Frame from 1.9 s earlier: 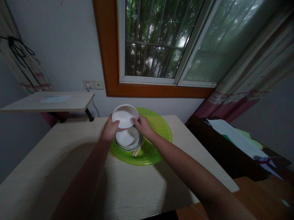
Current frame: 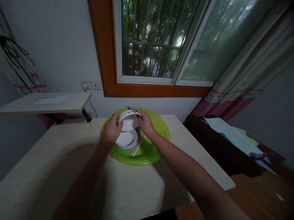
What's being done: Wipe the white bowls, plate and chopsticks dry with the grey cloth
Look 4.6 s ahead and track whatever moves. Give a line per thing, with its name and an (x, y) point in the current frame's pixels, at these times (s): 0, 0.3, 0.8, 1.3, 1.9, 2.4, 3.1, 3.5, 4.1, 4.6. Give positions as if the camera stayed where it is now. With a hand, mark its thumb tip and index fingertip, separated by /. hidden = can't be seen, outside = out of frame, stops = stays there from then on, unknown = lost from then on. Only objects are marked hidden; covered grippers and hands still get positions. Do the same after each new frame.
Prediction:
grey cloth: (131, 108) (131, 108) (129, 116) (134, 110) (133, 111) (134, 111) (132, 110) (133, 110) (126, 115) (138, 117)
left hand: (121, 122)/(120, 114) (124, 124)/(122, 118) (120, 124)/(120, 114) (122, 125)/(122, 120) (121, 123)/(122, 116) (120, 124)/(122, 114) (117, 122)/(120, 113) (117, 122)/(119, 113) (117, 124)/(121, 117) (115, 120)/(116, 113)
right hand: (138, 117)/(132, 111) (137, 117)/(133, 112) (136, 120)/(127, 111) (137, 117)/(133, 111) (138, 117)/(132, 110) (137, 118)/(131, 110) (134, 119)/(131, 111) (132, 120)/(131, 111) (132, 123)/(125, 111) (133, 119)/(131, 112)

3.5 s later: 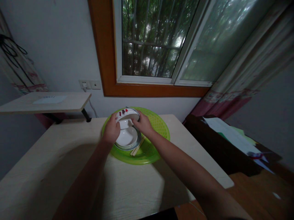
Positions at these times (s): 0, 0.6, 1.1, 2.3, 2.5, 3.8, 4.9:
grey cloth: (133, 109) (127, 114) (138, 116) (129, 108) (129, 108) (122, 107) (133, 110)
right hand: (132, 119)/(132, 111) (132, 122)/(125, 111) (133, 119)/(131, 112) (131, 121)/(130, 110) (130, 121)/(129, 114) (133, 118)/(129, 115) (137, 117)/(131, 109)

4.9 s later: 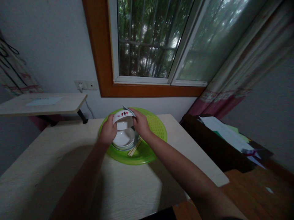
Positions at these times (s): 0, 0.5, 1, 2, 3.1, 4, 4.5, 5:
grey cloth: (130, 111) (129, 112) (129, 114) (130, 110) (134, 114) (137, 115) (137, 119) (132, 113)
left hand: (116, 122)/(117, 116) (116, 119)/(116, 115) (118, 126)/(118, 115) (122, 124)/(119, 114) (120, 122)/(119, 114) (121, 118)/(121, 115) (115, 116)/(117, 114) (118, 115)/(120, 114)
right hand: (133, 117)/(127, 109) (130, 119)/(128, 117) (133, 120)/(126, 110) (134, 117)/(129, 109) (133, 118)/(128, 113) (130, 114)/(131, 116) (138, 109)/(141, 108) (130, 113)/(135, 108)

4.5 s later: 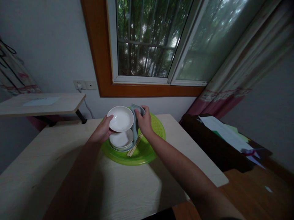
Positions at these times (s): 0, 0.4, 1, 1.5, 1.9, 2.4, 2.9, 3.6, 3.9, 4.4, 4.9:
grey cloth: (136, 119) (131, 113) (124, 117) (123, 126) (123, 119) (123, 127) (121, 120) (120, 130) (119, 127) (124, 125) (119, 138)
right hand: (137, 109)/(140, 108) (129, 113)/(134, 108) (116, 139)/(116, 124) (116, 147)/(117, 136) (116, 149)/(113, 126) (118, 145)/(121, 134) (115, 150)/(112, 123) (117, 145)/(115, 133) (113, 150)/(109, 124) (118, 143)/(124, 128) (118, 140)/(112, 128)

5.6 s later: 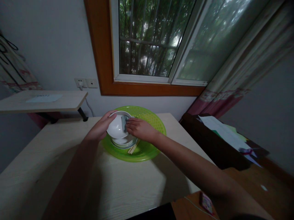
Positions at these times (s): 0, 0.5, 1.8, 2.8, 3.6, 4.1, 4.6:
white bowl with red pattern: (119, 125) (122, 117) (134, 124) (151, 136) (154, 130) stops
grey cloth: (125, 123) (118, 128) (143, 130) (140, 126) (144, 122) (133, 127) (133, 123)
stack of white bowls: (122, 141) (122, 141) (122, 141) (123, 135) (121, 132) stops
white patterned plate: (130, 145) (130, 145) (130, 145) (130, 145) (130, 145) (136, 137) (135, 129)
left hand: (117, 115)/(118, 112) (116, 111)/(116, 107) (126, 118)/(126, 113) (116, 131)/(119, 126) (116, 124)/(117, 123) (117, 125)/(118, 124) (119, 125)/(120, 125)
right hand: (129, 131)/(128, 131) (116, 138)/(111, 124) (139, 117)/(138, 116) (144, 128)/(139, 126) (138, 120)/(142, 124) (133, 131)/(134, 127) (131, 125)/(133, 124)

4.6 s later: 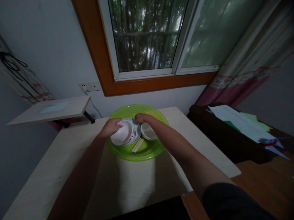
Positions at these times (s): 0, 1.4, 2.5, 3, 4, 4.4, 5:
grey cloth: (137, 121) (156, 120) (124, 130) (134, 116) (134, 116) (123, 127) (137, 114)
stack of white bowls: (122, 133) (122, 142) stops
white patterned plate: (133, 131) (137, 116) (128, 124) stops
right hand: (135, 124)/(137, 122) (151, 109)/(151, 110) (127, 134)/(120, 132) (134, 125)/(136, 122) (135, 123)/(136, 122) (130, 137)/(122, 136) (133, 125)/(137, 122)

